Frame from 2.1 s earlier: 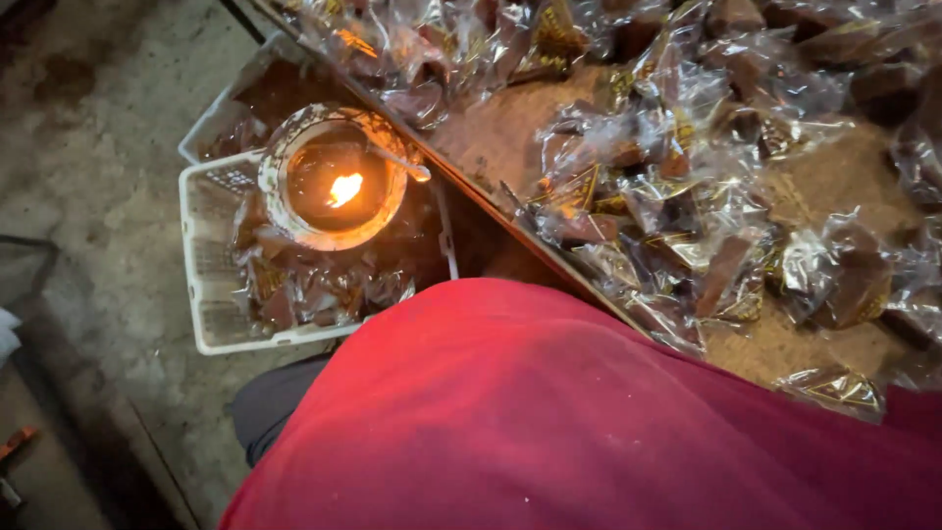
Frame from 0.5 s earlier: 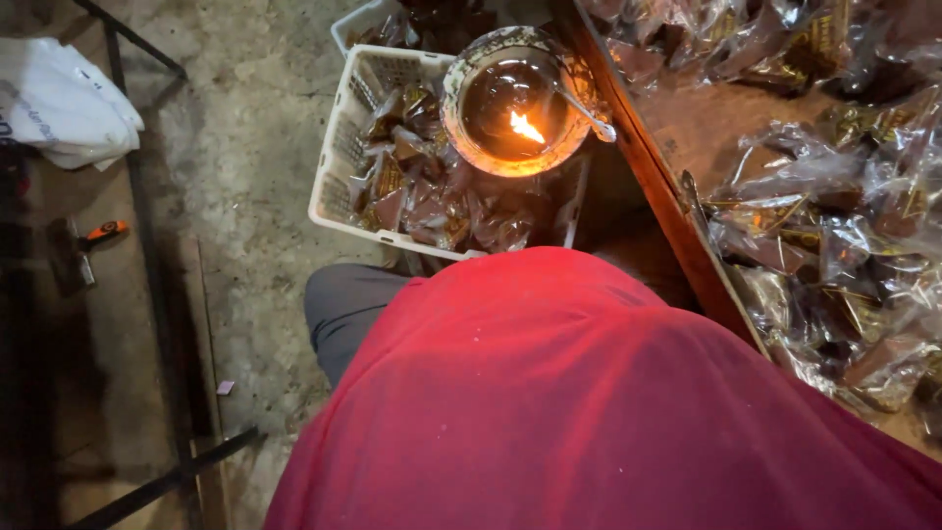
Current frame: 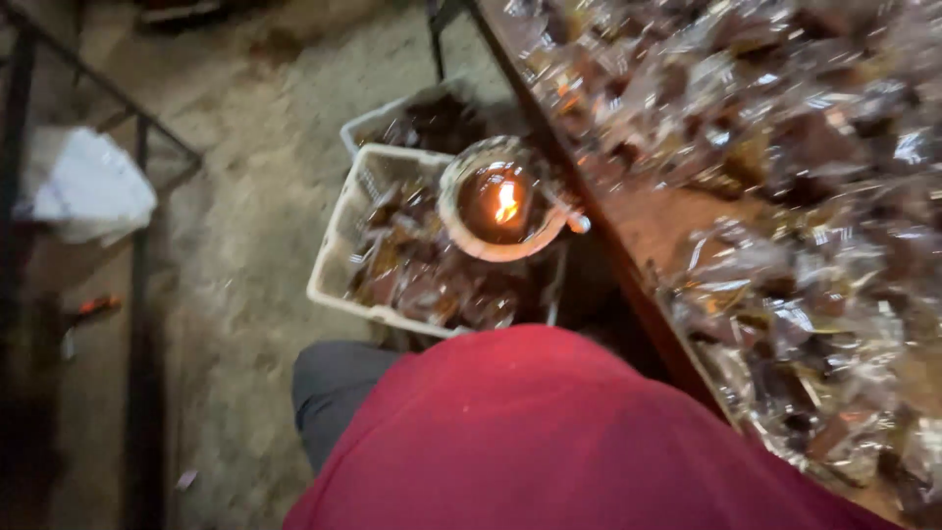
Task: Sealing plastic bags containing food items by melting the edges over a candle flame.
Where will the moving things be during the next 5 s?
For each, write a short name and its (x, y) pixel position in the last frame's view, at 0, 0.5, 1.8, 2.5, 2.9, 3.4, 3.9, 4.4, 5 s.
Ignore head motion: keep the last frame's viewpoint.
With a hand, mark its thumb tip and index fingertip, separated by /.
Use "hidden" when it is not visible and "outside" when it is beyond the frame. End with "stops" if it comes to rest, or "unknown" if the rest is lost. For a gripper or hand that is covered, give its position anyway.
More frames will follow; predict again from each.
clear bag with brown food wedge: hidden hidden (491, 288) (507, 304) (500, 287) (507, 293) (456, 300) hidden hidden
clear bag with brown food wedge: hidden hidden hidden hidden hidden hidden hidden (688, 174) (486, 305)

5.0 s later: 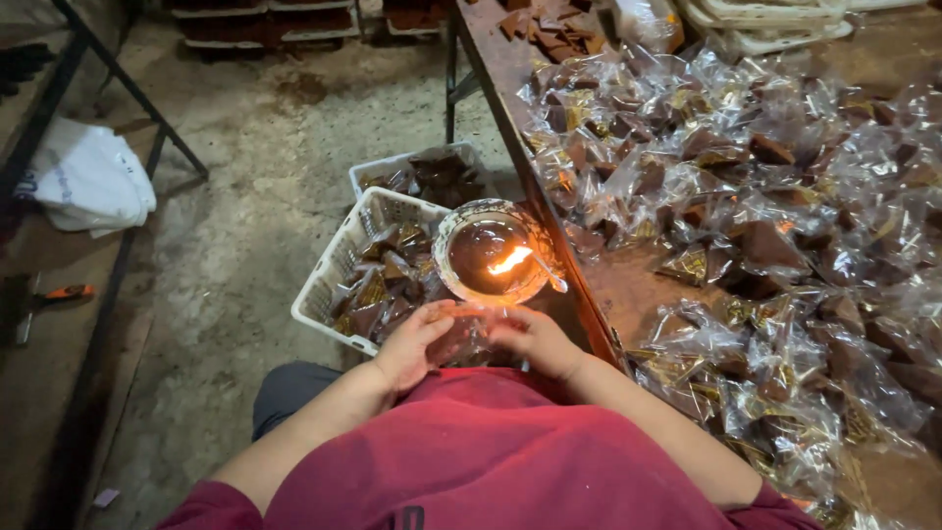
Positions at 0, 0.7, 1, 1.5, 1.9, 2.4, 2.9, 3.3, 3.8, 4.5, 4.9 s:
clear bag with brown food wedge: (468, 333) (476, 321) (477, 344) (477, 333) (477, 307) (483, 335) hidden hidden hidden hidden hidden
clear bag with brown food wedge: (689, 264) (689, 264) (689, 264) (689, 264) (689, 264) (689, 264) (689, 264) (675, 268) (622, 239) (469, 334) (488, 346)
left hand: (454, 321)/(450, 302) (460, 327)/(452, 300) (461, 326)/(460, 323) (496, 357)/(478, 325) (483, 305)/(489, 321) (487, 332)/(484, 316) (424, 305)/(399, 296) (447, 325)/(448, 314) (458, 327)/(461, 304) (473, 335)/(465, 314) (475, 339)/(470, 329)
right hand: (490, 325)/(491, 324) (512, 303)/(520, 286) (506, 306)/(508, 291) (507, 297)/(507, 305) (538, 279)/(536, 286) (501, 300)/(500, 307) (567, 268)/(573, 262) (653, 274)/(676, 255) (596, 247)/(619, 233) (489, 324)/(495, 297) (497, 311)/(496, 291)

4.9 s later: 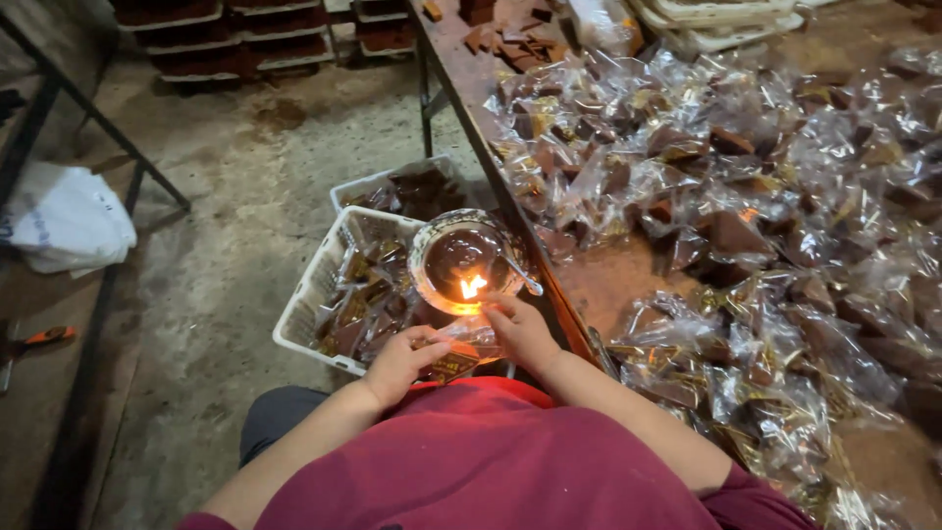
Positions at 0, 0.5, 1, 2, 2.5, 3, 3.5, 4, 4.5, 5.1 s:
clear bag with brown food wedge: (462, 350) (458, 349) (472, 328) (449, 358) hidden hidden hidden hidden hidden hidden
clear bag with brown food wedge: hidden (725, 270) (725, 270) (725, 270) (730, 274) (734, 277) (660, 202) (443, 352) (464, 348) (456, 351)
left hand: (453, 346)/(448, 336) (476, 372)/(467, 338) (484, 344)/(479, 347) (451, 350)/(445, 325) (390, 326)/(380, 318) (410, 338)/(413, 331) (404, 332)/(409, 317) (444, 356)/(440, 333) (454, 347)/(453, 345) (473, 366)/(458, 328)
right hand: (471, 316)/(470, 296) (470, 311)/(471, 320) (507, 287)/(502, 288) (459, 351)/(465, 362) (634, 253)/(659, 234) (710, 286)/(741, 278) (637, 208)/(645, 205) (458, 348)/(471, 350) (470, 323)/(472, 289) (466, 324)/(470, 328)

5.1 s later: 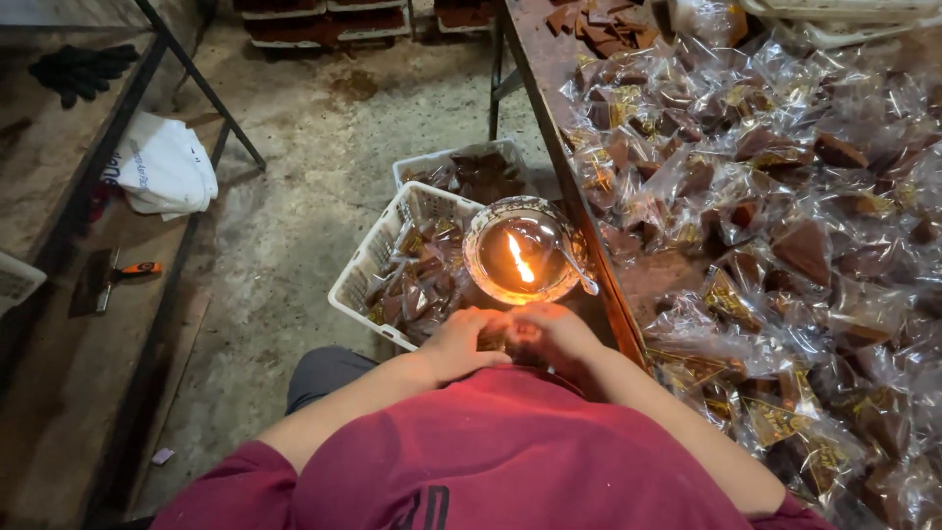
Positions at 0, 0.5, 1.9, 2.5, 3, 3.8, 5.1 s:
clear bag with brown food wedge: (496, 337) (507, 299) hidden hidden hidden hidden hidden
clear bag with brown food wedge: (729, 299) (729, 299) (688, 271) (482, 325) (486, 337) (501, 311) (477, 326)
left hand: (512, 354)/(501, 315) (512, 301)/(515, 312) (463, 315)/(462, 303) (480, 329)/(466, 301) (479, 311)/(479, 312) (512, 311)/(512, 315) (477, 307)/(468, 298)
right hand: (510, 312)/(513, 316) (559, 271)/(559, 276) (681, 274)/(696, 253) (527, 297)/(540, 261) (507, 326)/(511, 319) (564, 273)/(558, 282) (511, 300)/(516, 316)

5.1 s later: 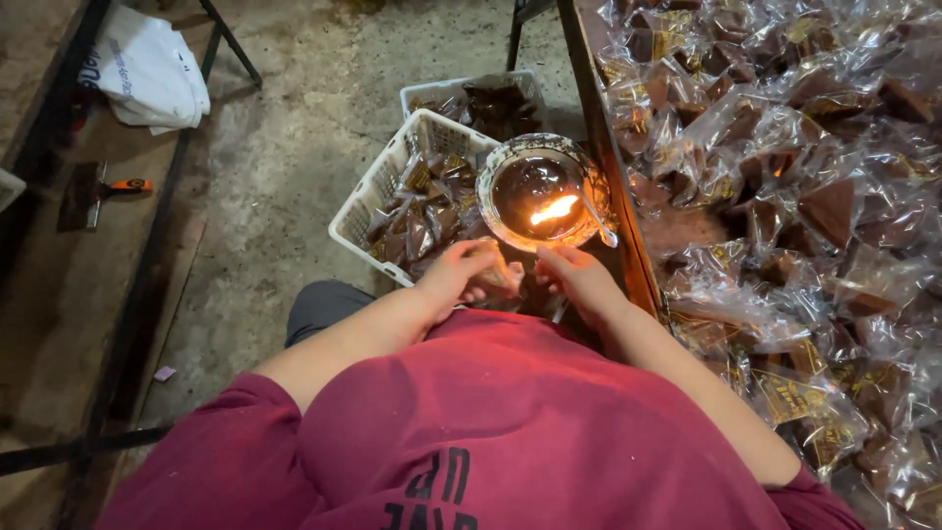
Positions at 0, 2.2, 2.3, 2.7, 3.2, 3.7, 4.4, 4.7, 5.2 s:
clear bag with brown food wedge: hidden (758, 222) (758, 222) (758, 222) (782, 200) (530, 294) (512, 290) (500, 278) (525, 262)
right hand: (533, 251)/(535, 267) (662, 212)/(673, 200) (664, 211)/(675, 200) (704, 207)/(721, 192) (770, 211)/(799, 191) (535, 265)/(548, 222) (533, 255)/(532, 238) (529, 264)/(536, 271) (608, 224)/(603, 241)

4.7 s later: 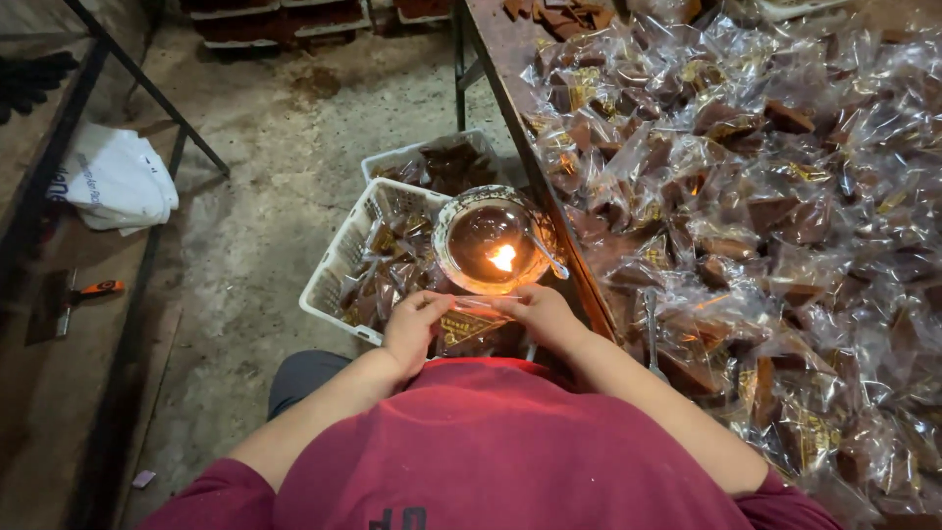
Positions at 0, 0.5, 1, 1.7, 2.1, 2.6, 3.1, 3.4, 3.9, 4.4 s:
clear bag with brown food wedge: (471, 324) (490, 306) (495, 305) (444, 326) hidden hidden hidden hidden hidden hidden
clear bag with brown food wedge: hidden hidden hidden hidden (652, 255) (697, 243) (453, 317) (457, 319) (472, 312) (474, 320)
left hand: (454, 300)/(452, 299) (502, 323)/(497, 326) (497, 311)/(505, 319) (438, 307)/(421, 303) (445, 316)/(447, 309) (447, 312)/(451, 302) (450, 325)/(446, 305) (451, 322)/(448, 306) (455, 321)/(448, 309) (453, 318)/(452, 319)
right hand: (494, 307)/(503, 312) (560, 259)/(559, 275) (510, 279)/(509, 286) (570, 269)/(568, 267) (626, 259)/(643, 247) (643, 239)/(699, 229) (508, 287)/(507, 287) (495, 302)/(498, 305) (493, 301)/(498, 284) (502, 281)/(529, 243)

